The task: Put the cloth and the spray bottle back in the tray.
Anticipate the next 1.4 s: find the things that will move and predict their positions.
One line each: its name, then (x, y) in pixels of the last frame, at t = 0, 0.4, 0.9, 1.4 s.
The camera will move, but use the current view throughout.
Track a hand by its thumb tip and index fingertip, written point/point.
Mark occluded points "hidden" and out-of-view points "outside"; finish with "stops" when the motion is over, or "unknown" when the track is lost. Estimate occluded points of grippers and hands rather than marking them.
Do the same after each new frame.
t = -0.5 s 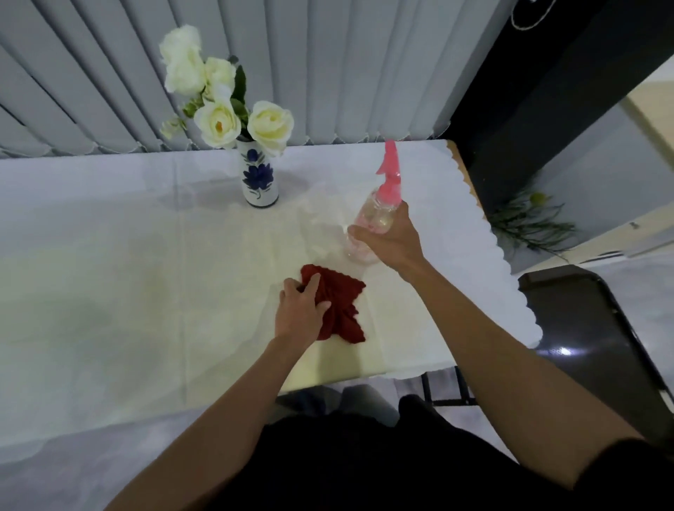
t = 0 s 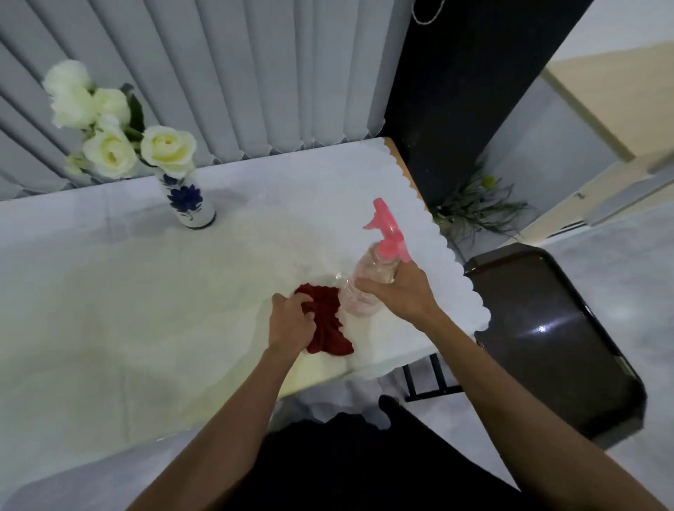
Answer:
red cloth: (325, 319) (470, 315) (549, 323) (563, 324)
clear spray bottle with pink trigger: (375, 266) (543, 314) (625, 352) (629, 359)
left hand: (307, 314)/(309, 302) (453, 306)/(459, 298) (539, 316)/(543, 303) (544, 327)/(547, 313)
right hand: (357, 280)/(369, 260) (519, 323)/(535, 307) (604, 351)/(621, 346) (608, 356)/(632, 352)

